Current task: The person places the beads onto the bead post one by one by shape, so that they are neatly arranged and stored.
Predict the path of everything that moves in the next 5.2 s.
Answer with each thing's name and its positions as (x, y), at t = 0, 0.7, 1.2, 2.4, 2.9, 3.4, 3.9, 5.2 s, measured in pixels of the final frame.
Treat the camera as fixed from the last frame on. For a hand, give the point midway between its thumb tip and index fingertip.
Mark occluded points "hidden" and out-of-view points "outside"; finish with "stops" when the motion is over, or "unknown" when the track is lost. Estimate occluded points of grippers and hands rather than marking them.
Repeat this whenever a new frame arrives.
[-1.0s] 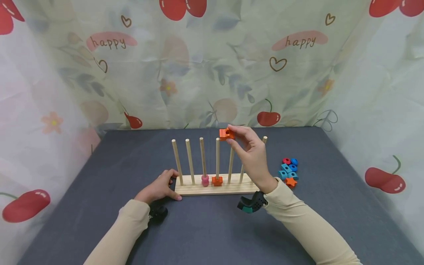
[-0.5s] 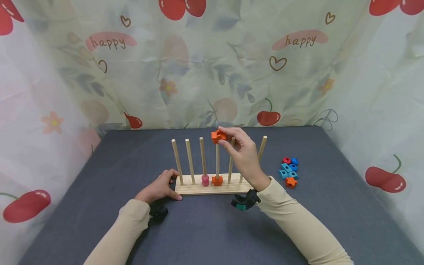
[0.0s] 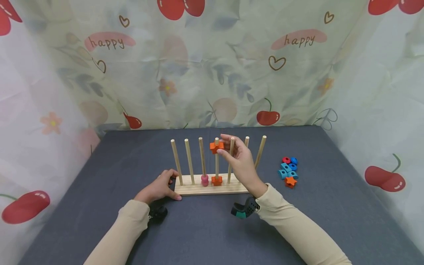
orange star bead: (217, 147) (217, 171) (216, 175) stops
orange star bead: (290, 182) (290, 182) (290, 182) (290, 182) (290, 182) (289, 182) (290, 182) (264, 143)
right hand: (219, 143) (218, 167) (217, 172) (260, 180) (290, 172) (287, 177) (286, 180) (261, 140)

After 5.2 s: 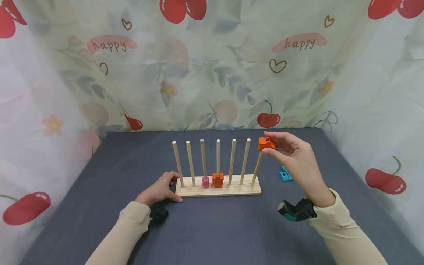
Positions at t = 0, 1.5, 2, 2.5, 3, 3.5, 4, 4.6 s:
orange star bead: (266, 144) (218, 140) (218, 147) (218, 163) (218, 172) stops
right hand: (262, 142) (216, 139) (218, 146) (218, 161) (218, 169) (219, 176) (228, 184) (259, 178)

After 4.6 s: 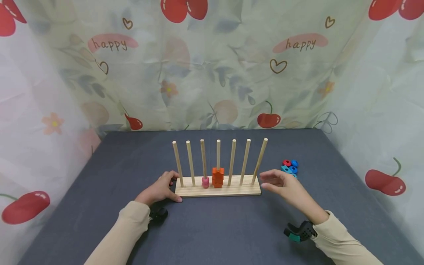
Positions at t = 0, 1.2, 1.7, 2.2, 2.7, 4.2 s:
light blue semicircle bead: (284, 176) (284, 176) (282, 177) (280, 152) (267, 126) (234, 142)
right hand: (259, 178) (280, 174) (277, 176) (277, 151) (267, 127) (233, 140)

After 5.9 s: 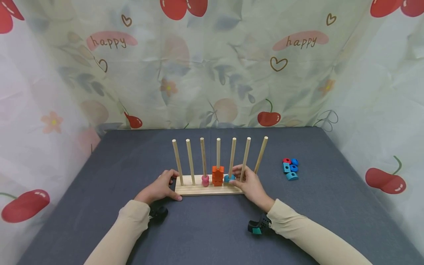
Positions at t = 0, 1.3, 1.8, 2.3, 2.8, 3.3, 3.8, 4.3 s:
light blue semicircle bead: (292, 176) (292, 176) (292, 176) (292, 176) (292, 176) (292, 178) (290, 161) (282, 140)
right hand: (230, 174) (232, 177) (252, 185) (285, 169) (291, 172) (289, 177) (287, 160) (281, 141)

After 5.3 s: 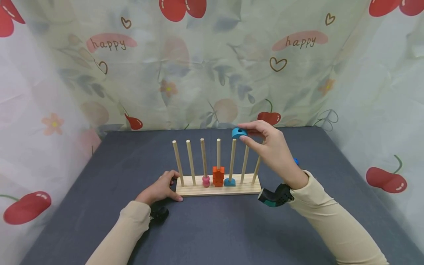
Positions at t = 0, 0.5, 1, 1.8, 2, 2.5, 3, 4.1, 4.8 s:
light blue semicircle bead: (239, 133) (236, 137) (233, 140) (233, 153) (232, 158) (231, 171) (230, 179) stops
right hand: (239, 133) (236, 137) (234, 140) (234, 150) (234, 155) (232, 167) (231, 175) (231, 177) (247, 184)

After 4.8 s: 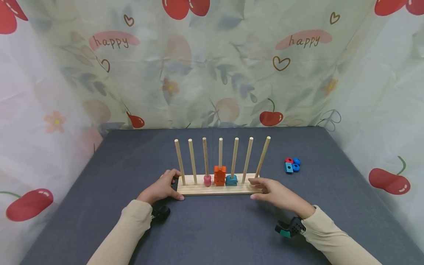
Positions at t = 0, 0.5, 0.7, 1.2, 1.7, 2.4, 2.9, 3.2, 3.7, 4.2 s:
light blue semicircle bead: (289, 168) (289, 168) (289, 168) (289, 166) (289, 165) (288, 155) (286, 129) (277, 120) (255, 128) (244, 133)
right hand: (248, 184) (280, 161) (286, 160) (286, 163) (285, 163) (286, 152) (279, 126) (272, 119) (253, 126) (242, 132)

